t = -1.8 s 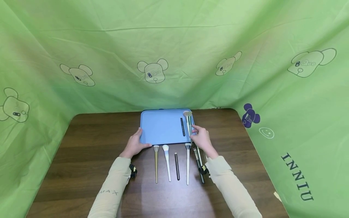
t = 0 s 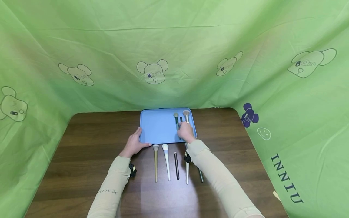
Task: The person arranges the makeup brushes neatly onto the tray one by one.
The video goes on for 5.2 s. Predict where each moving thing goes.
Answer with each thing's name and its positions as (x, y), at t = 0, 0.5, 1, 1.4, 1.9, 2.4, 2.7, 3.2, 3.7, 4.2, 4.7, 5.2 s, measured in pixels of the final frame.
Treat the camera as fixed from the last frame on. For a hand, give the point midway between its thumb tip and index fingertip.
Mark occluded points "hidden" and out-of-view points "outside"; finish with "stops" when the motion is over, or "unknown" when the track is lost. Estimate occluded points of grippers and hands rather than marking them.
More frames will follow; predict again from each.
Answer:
right hand: (183, 127) (182, 128) (182, 127) (183, 127) (188, 127) (198, 125) (201, 128) (207, 135) (210, 148) (210, 157) stops

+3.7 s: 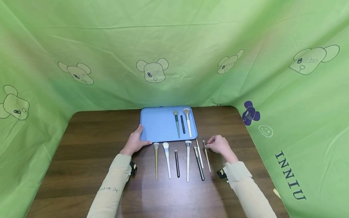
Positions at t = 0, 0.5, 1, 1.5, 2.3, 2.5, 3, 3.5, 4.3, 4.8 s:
thin metallic-handled makeup brush: (207, 156) (207, 156) (207, 156) (207, 156) (208, 149) (207, 147) (205, 140) (200, 134) (193, 130) (188, 126)
right hand: (211, 146) (212, 156) (211, 158) (211, 157) (212, 151) (211, 148) (208, 142) (204, 137) (197, 132) (192, 128)

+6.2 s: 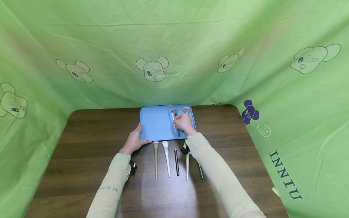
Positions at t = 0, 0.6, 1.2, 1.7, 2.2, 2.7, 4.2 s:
right hand: (177, 121) (178, 124) (178, 126) (178, 125) (177, 125) (176, 122) (200, 126)

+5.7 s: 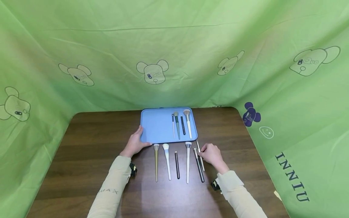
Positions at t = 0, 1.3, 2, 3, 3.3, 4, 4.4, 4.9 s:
slim white makeup brush: (201, 155) (203, 153) (202, 148) (201, 143) (200, 141) (191, 136) (185, 135) (179, 133)
right hand: (204, 154) (207, 158) (207, 154) (206, 149) (204, 148) (197, 145) (191, 144) (184, 141)

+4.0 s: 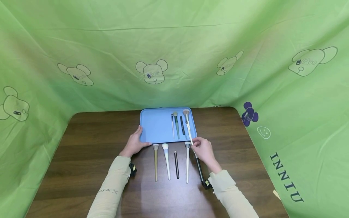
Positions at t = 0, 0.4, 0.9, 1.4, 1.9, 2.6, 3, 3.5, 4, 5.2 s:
slim white makeup brush: (190, 136) (184, 134) (178, 133) (173, 129) (170, 124) (169, 126) stops
right hand: (196, 144) (190, 143) (184, 141) (178, 136) (175, 130) (174, 133) (174, 132) (173, 133) (175, 122) (198, 129)

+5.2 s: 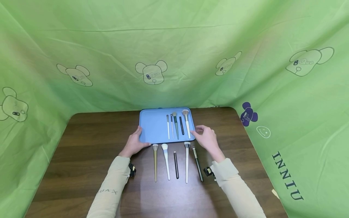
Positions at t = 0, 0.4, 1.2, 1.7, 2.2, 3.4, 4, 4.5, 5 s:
long black makeup brush with silver ferrule: (198, 164) (198, 164) (198, 164) (198, 165) (198, 164) (192, 146) (190, 138) (188, 135) (184, 132)
right hand: (197, 129) (201, 141) (202, 166) (203, 170) (202, 169) (195, 149) (193, 140) (192, 139) (188, 139)

